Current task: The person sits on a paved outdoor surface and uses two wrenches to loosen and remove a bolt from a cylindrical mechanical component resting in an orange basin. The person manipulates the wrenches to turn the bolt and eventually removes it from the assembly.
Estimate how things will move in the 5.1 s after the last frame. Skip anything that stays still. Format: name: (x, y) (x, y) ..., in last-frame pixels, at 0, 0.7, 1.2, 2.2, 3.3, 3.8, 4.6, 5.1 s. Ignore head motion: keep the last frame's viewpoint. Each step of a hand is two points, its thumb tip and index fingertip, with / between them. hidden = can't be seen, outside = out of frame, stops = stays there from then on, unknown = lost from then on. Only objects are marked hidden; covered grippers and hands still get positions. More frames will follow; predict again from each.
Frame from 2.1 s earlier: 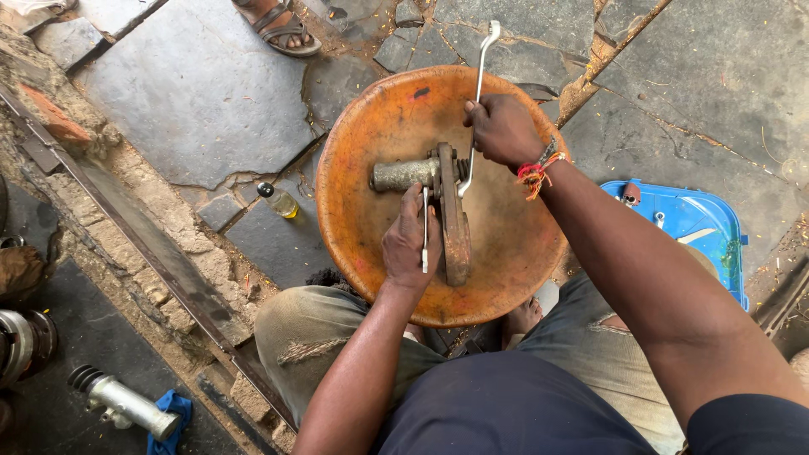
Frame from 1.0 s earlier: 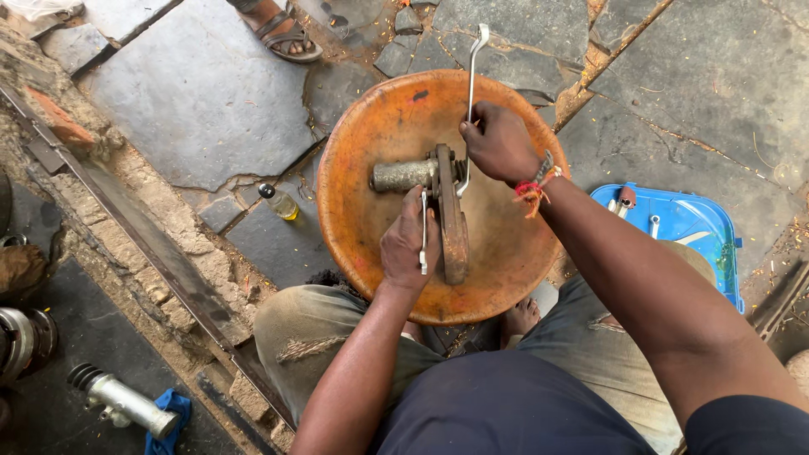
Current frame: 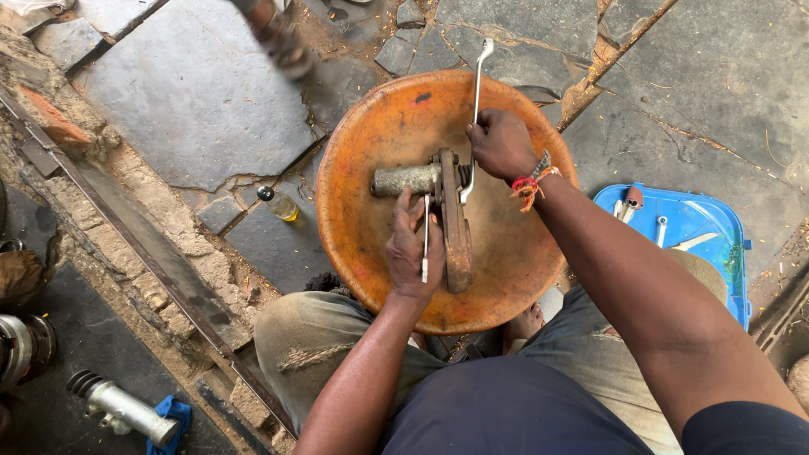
long offset ring wrench: (475, 120) (487, 272) (487, 123) (505, 157) (496, 120) (489, 117) stops
right hand: (468, 126)/(476, 133) (494, 300)/(477, 274) (476, 121)/(480, 138) (491, 161)/(495, 174) (485, 114)/(494, 127) (479, 107)/(487, 125) (476, 121)/(485, 129) (475, 120)/(485, 133)

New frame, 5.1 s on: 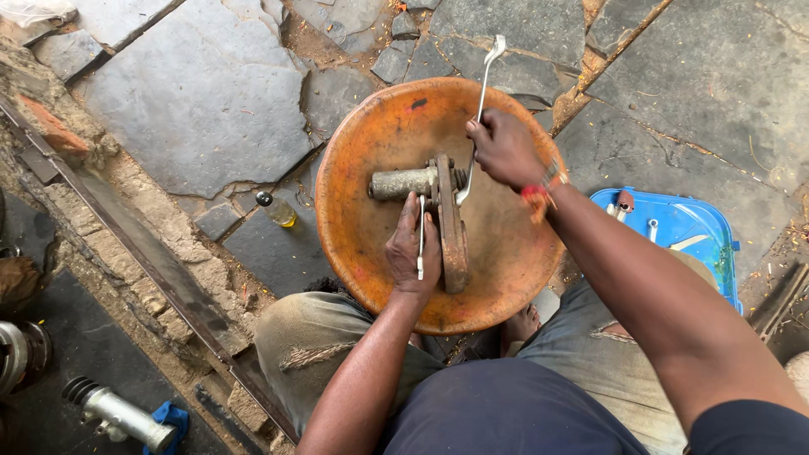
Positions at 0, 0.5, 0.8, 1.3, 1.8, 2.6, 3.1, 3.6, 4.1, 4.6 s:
long offset ring wrench: (479, 120) (502, 236) (487, 167) (481, 274) (488, 153) (489, 254) (491, 163) (482, 136) (481, 273) (485, 271)
small open-end wrench: (421, 236) (416, 235) (411, 232) (412, 228) (420, 237) (420, 232) (416, 233) (421, 232) (413, 229) (406, 215)
left hand: (427, 219)/(410, 192) (424, 215)/(399, 185) (421, 215)/(401, 186) (420, 215)/(403, 187) (425, 219)/(412, 195) (426, 216)/(403, 185) (423, 215)/(405, 188) (425, 214)/(409, 188) (418, 213)/(408, 192) (418, 204)/(418, 209)
right hand: (468, 124)/(478, 136) (490, 235)/(485, 222) (475, 179)/(476, 179) (489, 291)/(475, 271) (475, 162)/(485, 166) (482, 250)/(475, 237) (476, 174)/(482, 175) (473, 152)/(485, 158) (477, 282)/(472, 267) (477, 276)/(473, 257)

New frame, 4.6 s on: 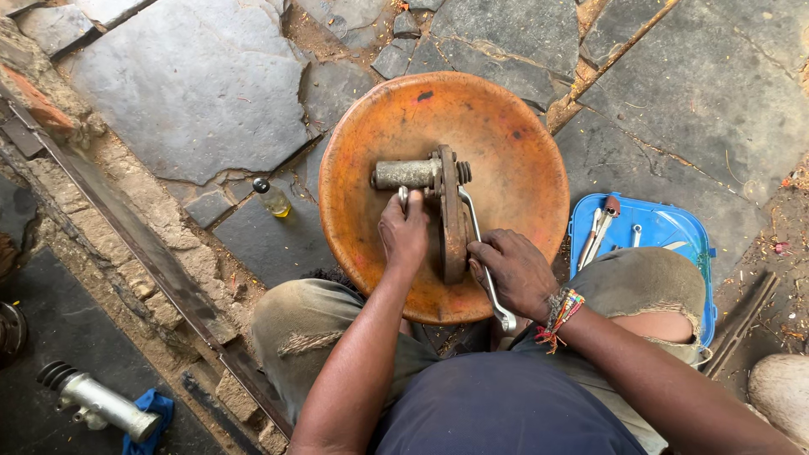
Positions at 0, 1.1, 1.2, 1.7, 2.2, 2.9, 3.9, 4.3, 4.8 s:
long offset ring wrench: (484, 260) (500, 251) (523, 230) (494, 217) (481, 217) (481, 217) (501, 199) (509, 205) (511, 212)
small open-end wrench: (404, 206) (410, 199) (407, 199) (405, 204) (411, 201) (404, 200) (405, 214) (418, 222) (419, 225)
rusty bolt: hidden hidden hidden (439, 192) (442, 190) (441, 193) (437, 179) (461, 189) (461, 192)
small metal nut: hidden hidden hidden (460, 191) (459, 192) (463, 194) (470, 182) (481, 189) (480, 193)
left hand: (418, 195)/(417, 201) (430, 185)/(425, 195) (428, 185)/(423, 196) (427, 191)/(429, 192) (428, 184)/(423, 206) (422, 185)/(425, 200) (419, 182)/(424, 177) (439, 193)/(443, 186) (443, 198)/(444, 188)
right hand: (475, 265)/(473, 247) (500, 242)/(494, 232) (516, 230)/(510, 222) (476, 179)/(475, 187) (463, 198)/(461, 190) (468, 188)/(464, 190) (479, 187)/(473, 177) (484, 195)/(480, 182) (487, 194)/(481, 191)

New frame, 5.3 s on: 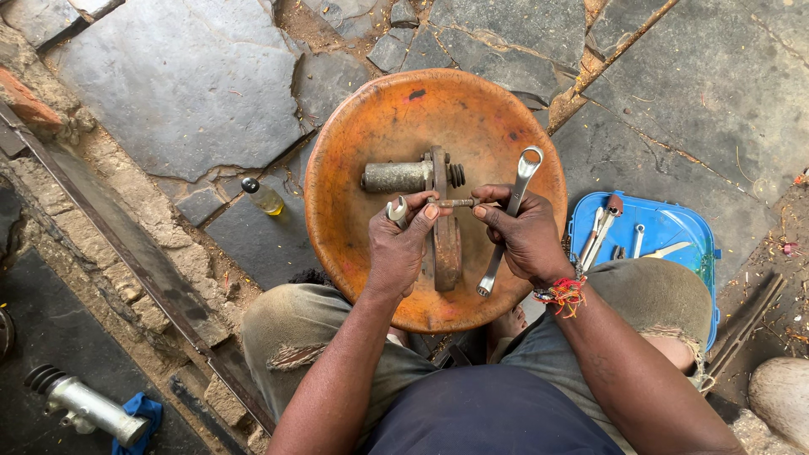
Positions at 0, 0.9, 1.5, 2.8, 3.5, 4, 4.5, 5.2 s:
long offset ring wrench: (508, 219) (505, 222) (511, 228) (517, 238) (525, 139) (509, 112) (482, 93) (490, 143)
small open-end wrench: (406, 235) (405, 243) (414, 242) (400, 218) (406, 204) (416, 211) stops
rusty bolt: (455, 203) (451, 208) (460, 206) (485, 204) (456, 192) stops
left hand: (433, 209)/(435, 198) (425, 203)/(431, 205) (434, 209)/(441, 200) (435, 205)/(429, 196) (445, 195)/(422, 202) (451, 206)/(429, 208) stops
right hand: (481, 212)/(478, 195) (474, 217)/(472, 203) (492, 196)/(483, 208) (505, 187)/(499, 211) (533, 104)/(512, 127) (515, 66)/(507, 103) (481, 43)/(480, 85) (475, 143)/(472, 146)

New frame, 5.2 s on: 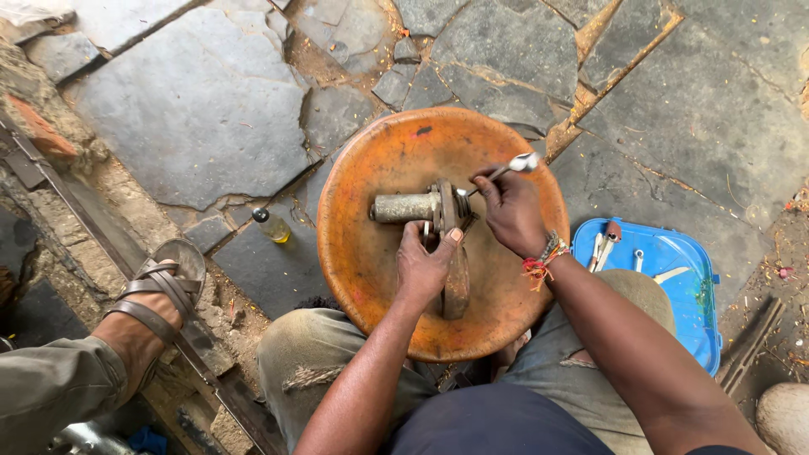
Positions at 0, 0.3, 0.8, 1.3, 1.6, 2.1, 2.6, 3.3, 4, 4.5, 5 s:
long offset ring wrench: (496, 176) (514, 177) (512, 157) (493, 133) (490, 131) (486, 137) (486, 162) (501, 206) stops
small open-end wrench: (426, 236) (427, 238) (427, 240) (429, 238) (431, 239) (425, 251) (413, 213) (392, 149) (432, 162) (436, 141) (423, 144)
left hand: (460, 232)/(435, 227) (459, 234)/(435, 230) (459, 235)/(435, 229) (461, 236)/(433, 229) (459, 234)/(435, 225) (461, 239)/(428, 217) (459, 217)/(431, 177) (403, 142)/(410, 127) (441, 159)/(436, 158) (445, 157)/(431, 166) (414, 146)/(415, 139)
right hand: (481, 176)/(478, 178) (503, 168)/(509, 145) (498, 162)/(499, 177) (482, 138)/(478, 158) (478, 139)/(477, 158) (473, 145)/(477, 155) (507, 131)/(505, 171) (482, 202)/(482, 194) stops

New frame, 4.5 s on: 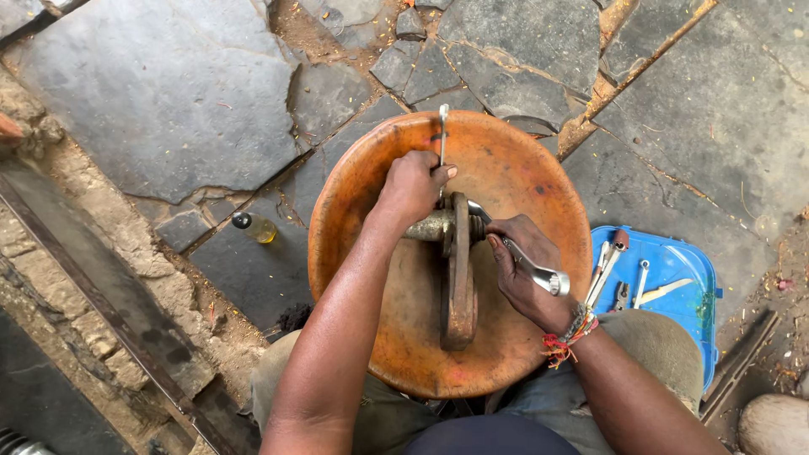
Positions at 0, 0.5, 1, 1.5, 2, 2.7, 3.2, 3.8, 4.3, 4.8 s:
long offset ring wrench: (516, 250) (515, 249) (515, 249) (515, 248) (516, 250) (516, 250) (514, 250) (515, 251) (482, 282) (513, 281)
small open-end wrench: (442, 152) (430, 164) (438, 167) (445, 169) (437, 163) (440, 157) (436, 147) (448, 154) stops
left hand: (453, 171)/(436, 179) (419, 167)/(421, 157) (422, 200)/(425, 194) (457, 168)/(447, 168) (438, 164)/(431, 154) (446, 157)/(435, 151) (443, 149)/(430, 142) (453, 166)/(441, 160) (460, 172)/(448, 172) (452, 172)/(442, 172)
right hand: (493, 235)/(492, 229) (490, 235)/(489, 229) (491, 235)/(492, 228) (491, 234)/(491, 227) (490, 234)/(491, 229) (491, 234)/(491, 228) (490, 234)/(490, 227) (491, 234)/(490, 226) (486, 303)/(480, 291) (502, 260)/(503, 248)

